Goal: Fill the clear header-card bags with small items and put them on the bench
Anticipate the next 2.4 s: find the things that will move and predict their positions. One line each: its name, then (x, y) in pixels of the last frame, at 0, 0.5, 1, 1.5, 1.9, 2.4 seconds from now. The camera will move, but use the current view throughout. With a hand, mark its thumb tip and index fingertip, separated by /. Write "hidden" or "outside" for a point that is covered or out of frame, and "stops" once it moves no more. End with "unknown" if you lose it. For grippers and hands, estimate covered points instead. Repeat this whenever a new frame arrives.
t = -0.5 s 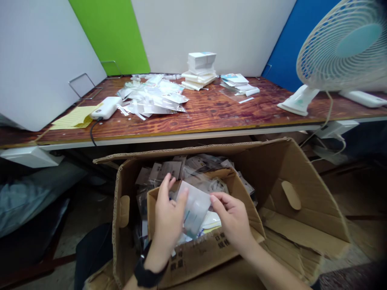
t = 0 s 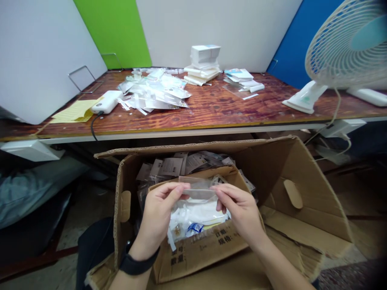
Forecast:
clear bag with printed header card: (199, 192) (198, 179) (198, 177) (198, 177) (195, 180) (194, 182)
left hand: (183, 187)/(186, 189) (187, 189)/(187, 190) (189, 191)/(187, 192) (189, 190)/(186, 193) (187, 193)/(183, 188) (187, 188)/(194, 184)
right hand: (218, 193)/(211, 192) (213, 190)/(210, 194) stops

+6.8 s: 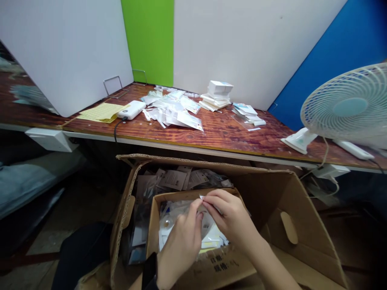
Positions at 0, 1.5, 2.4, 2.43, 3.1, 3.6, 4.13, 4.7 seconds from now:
clear bag with printed header card: (201, 208) (192, 220) (196, 208) (195, 208) (203, 208) (199, 192) stops
left hand: (199, 215)/(205, 200) (192, 201)/(189, 192) (208, 222)/(213, 217) (208, 221)/(212, 217) (192, 204)/(197, 206) (197, 204)/(195, 207) (196, 205)/(194, 209) (197, 206)/(191, 214)
right hand: (208, 203)/(202, 204) (218, 216)/(214, 203) (208, 211)/(204, 201) (209, 210)/(204, 203) (228, 211)/(221, 209) (215, 207)/(212, 207) (217, 204)/(215, 208) (217, 205)/(220, 209)

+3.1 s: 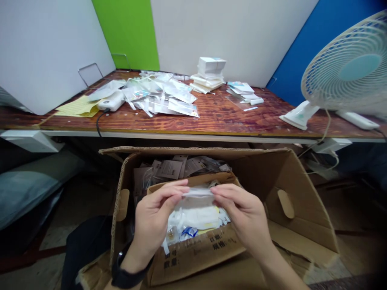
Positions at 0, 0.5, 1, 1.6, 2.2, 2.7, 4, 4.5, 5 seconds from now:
clear bag with printed header card: (198, 194) (196, 179) (196, 179) (196, 179) (196, 183) (194, 185) (203, 174) (164, 170) hidden
clear bag with printed header card: (183, 107) (183, 107) (183, 107) (183, 107) (183, 107) (183, 107) (183, 107) (181, 107) (195, 117)
left hand: (179, 193)/(184, 195) (189, 191)/(188, 194) (190, 193)/(187, 196) (191, 193)/(185, 202) (186, 191)/(189, 195) (193, 191)/(196, 185) (166, 181)/(184, 173) (172, 179)/(190, 178) (142, 181)/(159, 169)
right hand: (218, 196)/(210, 195) (209, 193)/(206, 193) (211, 190)/(209, 193) (211, 190)/(215, 194) (209, 195)/(212, 195) (210, 195)/(211, 198) (218, 189)/(210, 179) (171, 123)/(169, 121) (204, 101)/(208, 102)

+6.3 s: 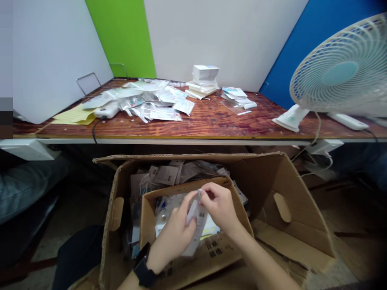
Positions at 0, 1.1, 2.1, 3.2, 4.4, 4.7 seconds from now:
clear bag with printed header card: (195, 223) (180, 213) (187, 217) (188, 212) (190, 182) (190, 182)
left hand: (194, 216)/(197, 191) (177, 194)/(180, 193) (183, 198)/(188, 201) (175, 197)/(177, 199) (182, 196)/(180, 199) (181, 196)/(179, 199)
right hand: (202, 193)/(199, 197) (215, 200)/(209, 201) (200, 207)/(199, 198) (203, 200)/(200, 205) (202, 194)/(203, 196) (202, 193)/(203, 197)

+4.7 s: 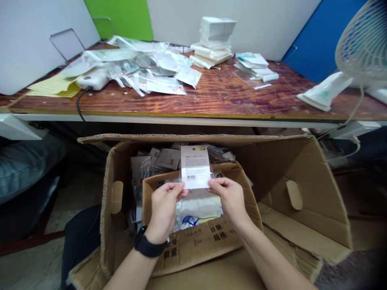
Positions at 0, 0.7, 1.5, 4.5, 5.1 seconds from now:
clear bag with printed header card: (189, 76) (189, 76) (189, 76) (201, 144) (194, 207)
left hand: (186, 182)/(183, 185) (182, 179)/(186, 181) (188, 181)/(193, 176) unknown
right hand: (210, 179)/(210, 183) (210, 182)/(215, 186) (212, 179)/(208, 183) outside/(189, 19) (195, 191)/(186, 186)

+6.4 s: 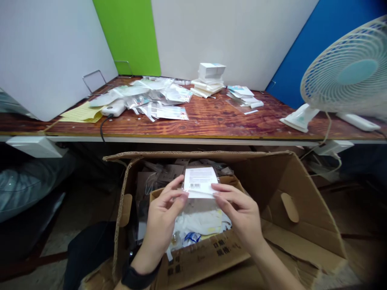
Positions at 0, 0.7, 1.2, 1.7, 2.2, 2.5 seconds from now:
left hand: (186, 194)/(189, 193) (188, 201)/(188, 198) (187, 198)/(188, 196) (193, 201)/(195, 202) (194, 205)/(200, 202) (194, 205)/(197, 196)
right hand: (215, 197)/(211, 196) (211, 195)/(214, 193) (213, 195)/(214, 200) (206, 198)/(200, 196) (199, 203)/(195, 206) (196, 204)/(193, 205)

